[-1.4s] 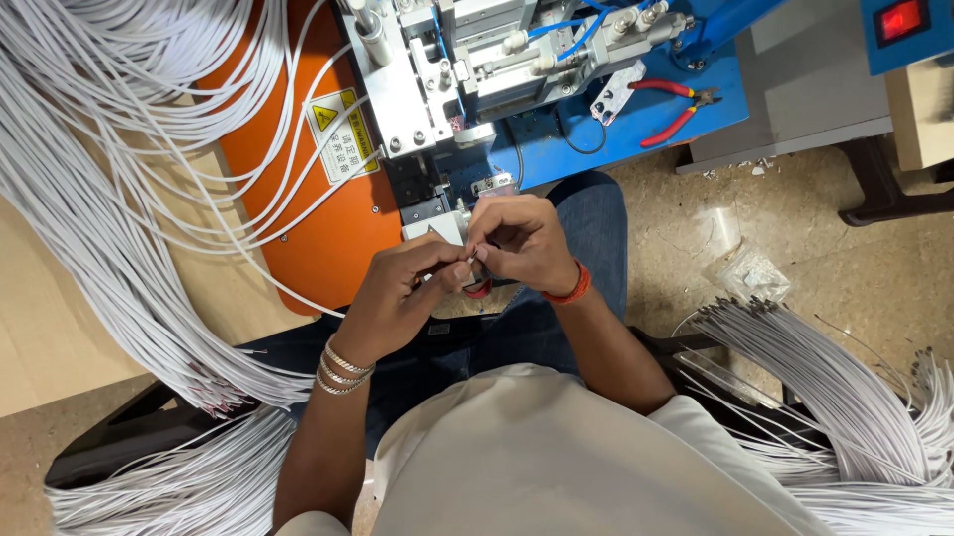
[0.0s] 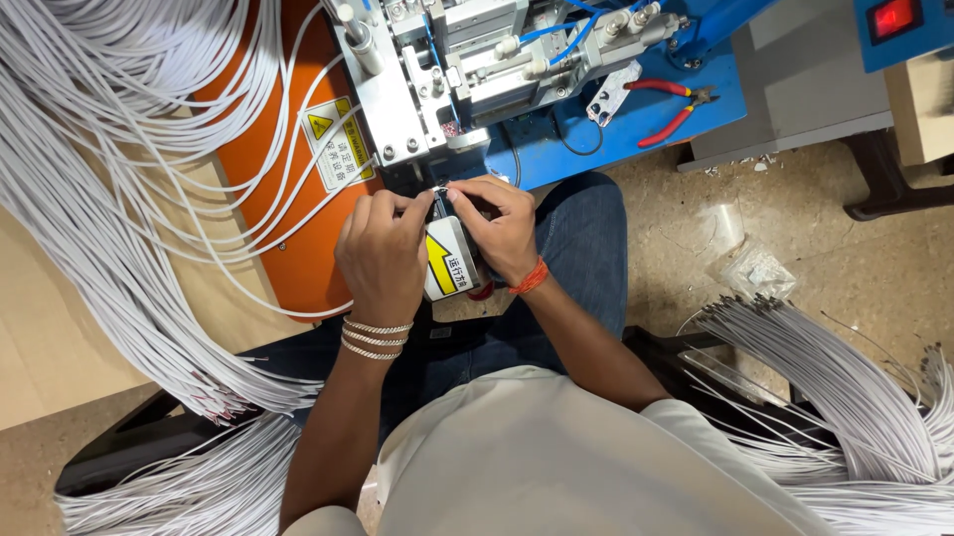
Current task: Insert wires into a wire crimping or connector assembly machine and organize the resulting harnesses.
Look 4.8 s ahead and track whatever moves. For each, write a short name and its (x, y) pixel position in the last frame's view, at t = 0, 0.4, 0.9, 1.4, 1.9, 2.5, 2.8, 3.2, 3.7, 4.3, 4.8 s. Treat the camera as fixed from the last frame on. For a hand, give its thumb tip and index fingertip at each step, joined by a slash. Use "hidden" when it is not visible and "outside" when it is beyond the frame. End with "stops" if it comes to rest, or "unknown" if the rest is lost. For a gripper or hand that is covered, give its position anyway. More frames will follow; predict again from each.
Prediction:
white cable: (268, 305) (267, 302) (239, 297) (224, 299) (217, 299) (220, 297) (224, 299) (223, 296) (232, 293) stops
left hand: (420, 219)/(429, 191) (419, 204)/(427, 183) (374, 212)/(383, 190) (374, 214)/(390, 187) (376, 214)/(393, 189) (378, 214)/(394, 189) (380, 213)/(396, 188) (381, 208)/(390, 186) (311, 238)/(313, 223) (186, 265)/(160, 265) (155, 245)/(149, 249)
right hand: (453, 193)/(451, 184) (452, 185)/(451, 181) (442, 171)/(441, 175) (446, 171)/(446, 174) (443, 166)/(444, 160) (444, 164)/(447, 162) (449, 162)/(453, 162) (452, 163)/(456, 164) (516, 163)/(515, 170) (527, 172)/(528, 175) (528, 174)/(527, 178)

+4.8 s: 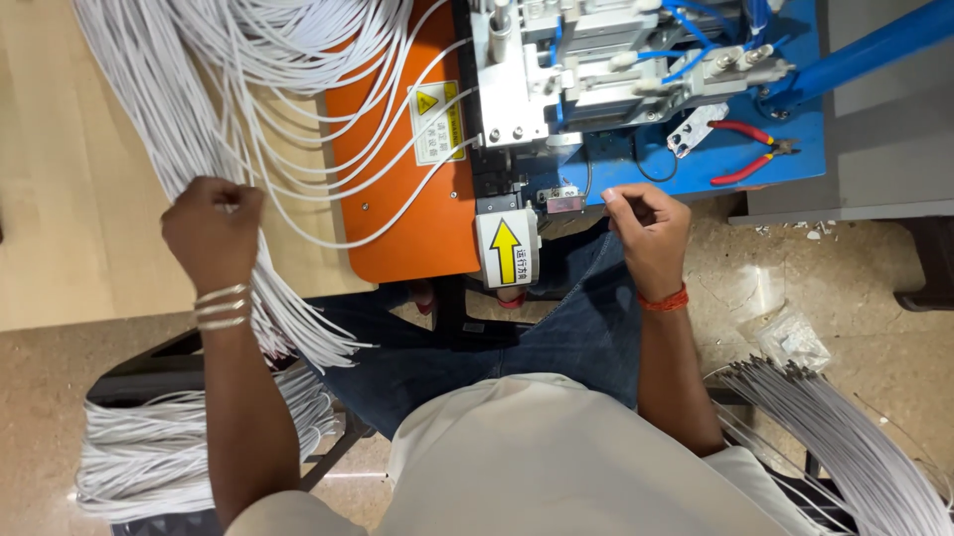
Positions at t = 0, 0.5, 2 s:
white cable: (236, 205) (318, 260) (389, 207)
left hand: (246, 191)/(240, 194) (303, 244)/(326, 242) (528, 226)/(533, 211)
right hand: (609, 191)/(606, 194) (573, 217)/(570, 213) (548, 215)/(541, 205)

